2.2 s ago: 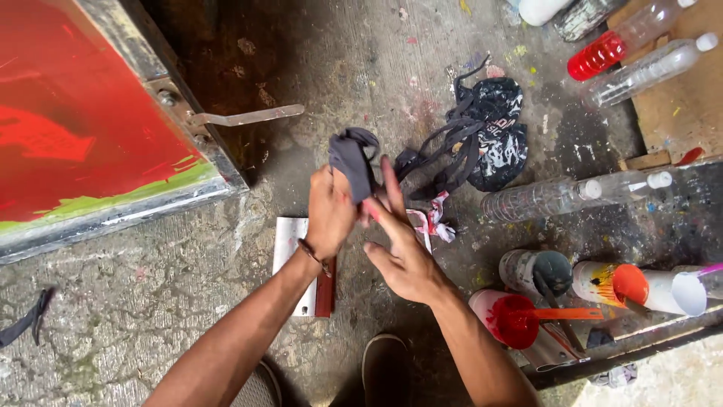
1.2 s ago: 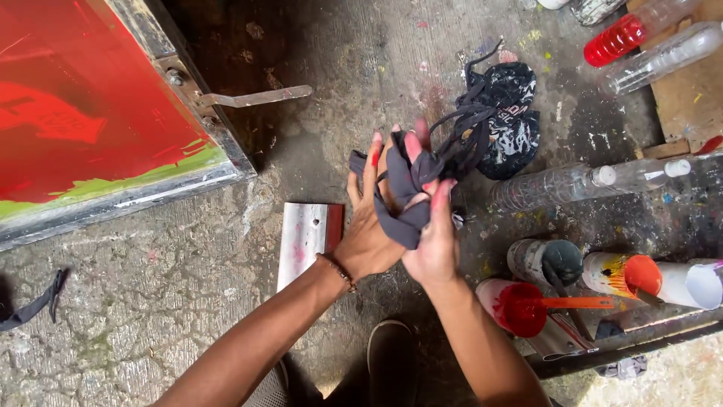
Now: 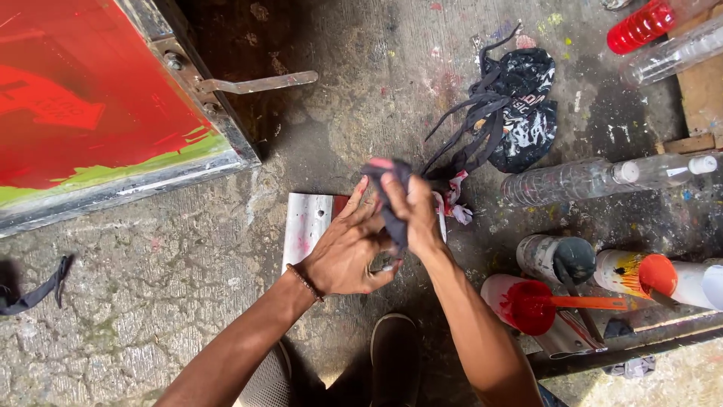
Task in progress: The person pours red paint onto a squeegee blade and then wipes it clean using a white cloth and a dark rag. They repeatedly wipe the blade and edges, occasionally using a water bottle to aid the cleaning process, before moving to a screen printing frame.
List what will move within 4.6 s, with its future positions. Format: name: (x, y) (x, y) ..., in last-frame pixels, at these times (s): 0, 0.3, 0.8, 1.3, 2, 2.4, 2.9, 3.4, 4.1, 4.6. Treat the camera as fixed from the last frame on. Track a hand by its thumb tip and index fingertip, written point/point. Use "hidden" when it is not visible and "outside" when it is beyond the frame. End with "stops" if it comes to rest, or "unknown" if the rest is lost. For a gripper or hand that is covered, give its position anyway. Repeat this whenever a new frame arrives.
dark gray rag: (391, 201) (389, 209) (380, 201) (379, 207) (375, 191) (359, 232) (383, 214) (364, 242) (381, 231) (323, 187)
left hand: (398, 270)/(392, 258) (397, 262)/(398, 254) (368, 257)/(365, 242) (361, 257)/(368, 245) (410, 274)/(390, 266) (348, 190)/(349, 171) (367, 206)/(344, 179) (351, 206)/(359, 182) (392, 238)/(374, 180) (311, 155)/(318, 156)
right hand: (384, 170)/(374, 161) (373, 181)/(366, 182) (360, 205)/(354, 201) (367, 207)/(356, 185) (375, 181)/(363, 171) (359, 204)/(353, 210) (381, 193)/(381, 199) (356, 198)/(350, 205) (377, 179)/(356, 188) (352, 225)/(331, 210)

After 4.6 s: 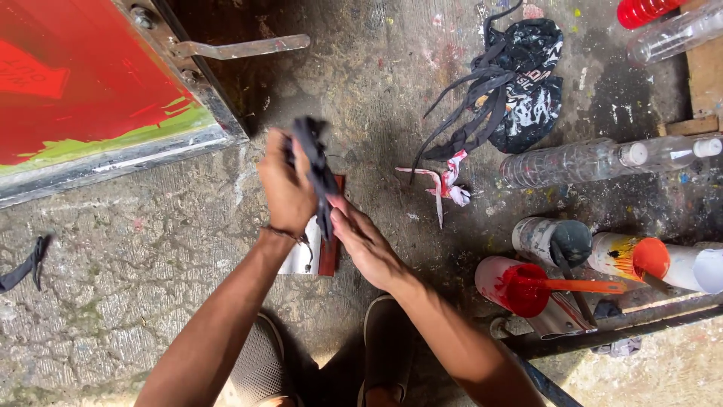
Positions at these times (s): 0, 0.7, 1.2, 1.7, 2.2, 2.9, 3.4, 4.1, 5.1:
dark gray rag: (315, 170) (402, 159) (324, 225) (266, 185) (290, 193) (385, 210) (390, 198) (374, 191) (387, 231)
left hand: (302, 135)/(310, 136) (314, 181)/(383, 163) (329, 158)/(324, 127) (298, 165)/(305, 136) (331, 176)/(333, 167) (362, 188)/(352, 137) (370, 208)/(367, 160) (403, 225)/(386, 172) (312, 222)/(282, 188)
right hand: (346, 210)/(324, 194) (419, 156)/(418, 141) (313, 203)/(323, 201) (335, 228)/(315, 167) (339, 220)/(331, 160) (387, 190)/(395, 176) (429, 159)/(424, 149) (390, 154)/(370, 148) (390, 227)/(395, 213)

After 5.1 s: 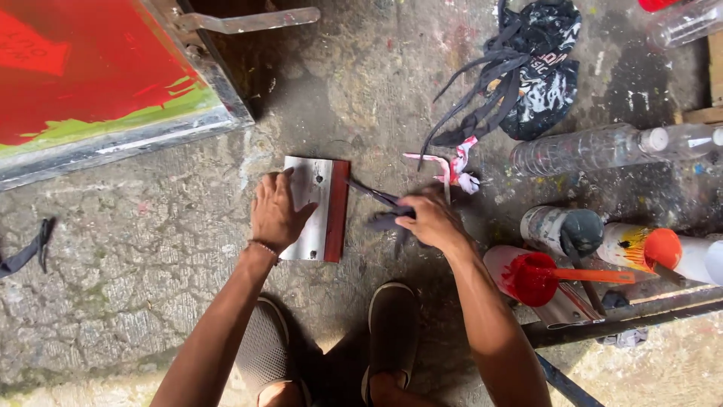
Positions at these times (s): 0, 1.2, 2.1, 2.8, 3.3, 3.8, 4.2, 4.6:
dark gray rag: (393, 215) (375, 231) (375, 231) (375, 231) (381, 199) (349, 148) (345, 229) (342, 178)
metal squeegee with red blade: (315, 209) (316, 181) (319, 180) (303, 173) (314, 182) (339, 200) (317, 176) (314, 160)
clear plastic water bottle with white cap: (587, 149) (405, 223) (422, 209) (572, 160) stops
left hand: (316, 206)/(285, 171) (299, 157)/(303, 177) (293, 153)/(303, 175) (271, 142)/(286, 163) (282, 142)/(298, 168) (319, 170)/(326, 198) (292, 151)/(306, 179) (281, 133)/(297, 159)
right hand: (395, 213)/(401, 199) (412, 254)/(406, 201) (420, 234)/(432, 179) (477, 187)/(520, 203) (404, 194)/(411, 188) (372, 151)/(378, 151) (348, 233)/(350, 231) (348, 184)/(349, 181)

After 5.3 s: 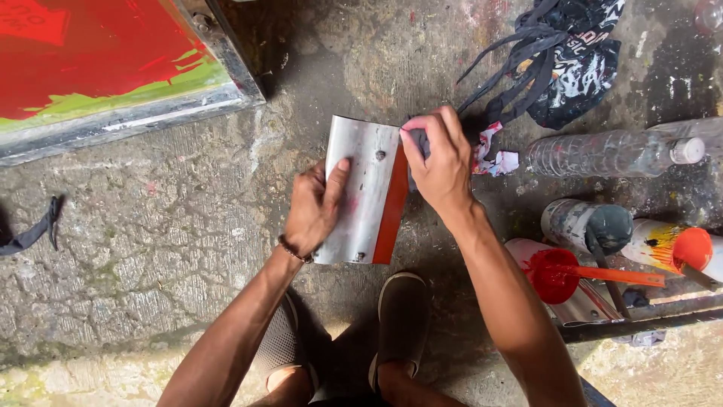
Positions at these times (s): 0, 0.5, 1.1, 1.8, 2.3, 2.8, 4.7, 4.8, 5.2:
dark gray rag: (419, 141) (427, 141) (412, 212) (342, 194) (369, 186) (372, 169) (440, 181) (443, 189) (412, 161)
metal squeegee with red blade: (361, 191) (367, 198) (338, 136) (341, 167) (341, 166) (341, 167) (354, 167) (356, 164) (351, 133)
left hand: (341, 164)/(341, 194) (347, 173)/(343, 204) (334, 157)/(328, 157) (306, 183)/(329, 217) (305, 184)/(326, 219) (310, 185)/(323, 221) (338, 190)/(344, 220) (339, 188)/(345, 219) (326, 167)/(342, 198)
right hand: (404, 136)/(408, 137) (412, 135)/(416, 137) (413, 194)/(415, 195) (335, 185)/(336, 182) (361, 171)/(361, 167) (365, 162)/(363, 161) (450, 148)/(466, 151) (453, 145)/(472, 146) (437, 153)/(442, 141)

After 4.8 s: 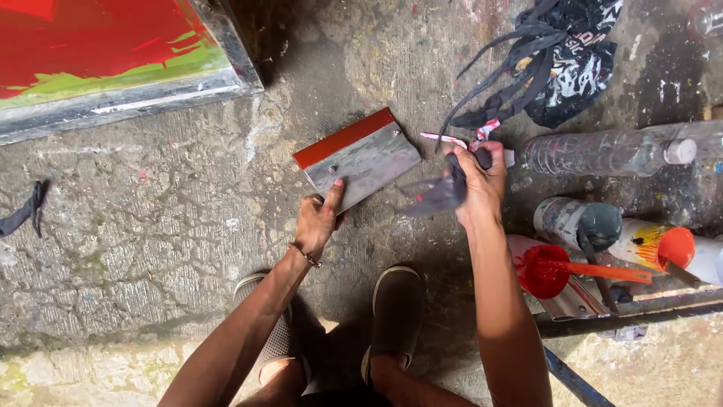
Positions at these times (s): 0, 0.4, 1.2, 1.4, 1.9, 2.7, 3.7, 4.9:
dark gray rag: (445, 187) (419, 158) (392, 164) (378, 195) (362, 183) (355, 187) (421, 198) (405, 180)
metal squeegee with red blade: (357, 159) (355, 127) (350, 117) (362, 119) (357, 165) (352, 175) (354, 171) (357, 169)
left hand: (339, 182)/(344, 215) (329, 162)/(344, 193) (329, 177)/(343, 216) (333, 177)/(347, 216) (337, 194)/(332, 229) (310, 185)/(324, 216) (329, 191)/(331, 223) (311, 173)/(331, 193)
right hand: (456, 143)/(474, 145) (441, 150)/(447, 139) (377, 166)/(380, 159) (364, 178)/(367, 175) (358, 171)/(358, 164) (355, 190)/(354, 185) (424, 173)/(446, 169) (401, 177)/(405, 172)

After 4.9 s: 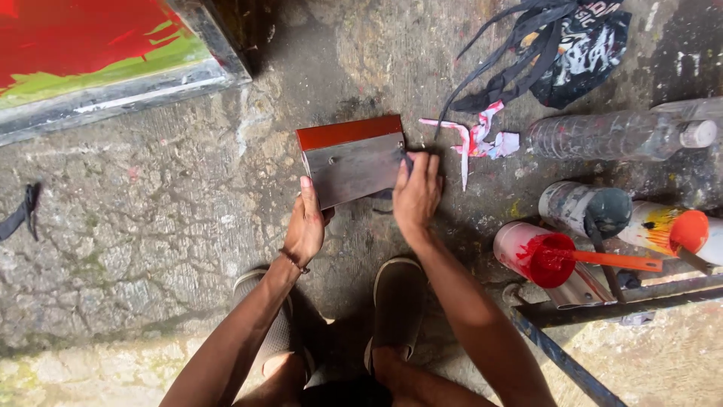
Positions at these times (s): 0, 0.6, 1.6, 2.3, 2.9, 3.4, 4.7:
dark gray rag: (404, 170) (409, 179) (416, 174) (392, 192) (409, 152) (364, 157) (399, 129)
metal squeegee with red blade: (354, 161) (356, 163) (374, 141) (354, 158) (349, 157) (346, 156) (355, 157)
left hand: (306, 167)/(328, 186) (321, 177)/(330, 202) (343, 181)/(348, 215) (337, 186)/(342, 225) (325, 186)/(334, 219) (333, 197)/(330, 210) (337, 200)/(329, 198)
right hand: (400, 166)/(404, 161) (405, 167)/(409, 165) (406, 169)/(410, 165) (390, 174)/(391, 169) (401, 151)/(405, 148) (363, 155)/(360, 149) (395, 127)/(398, 124)

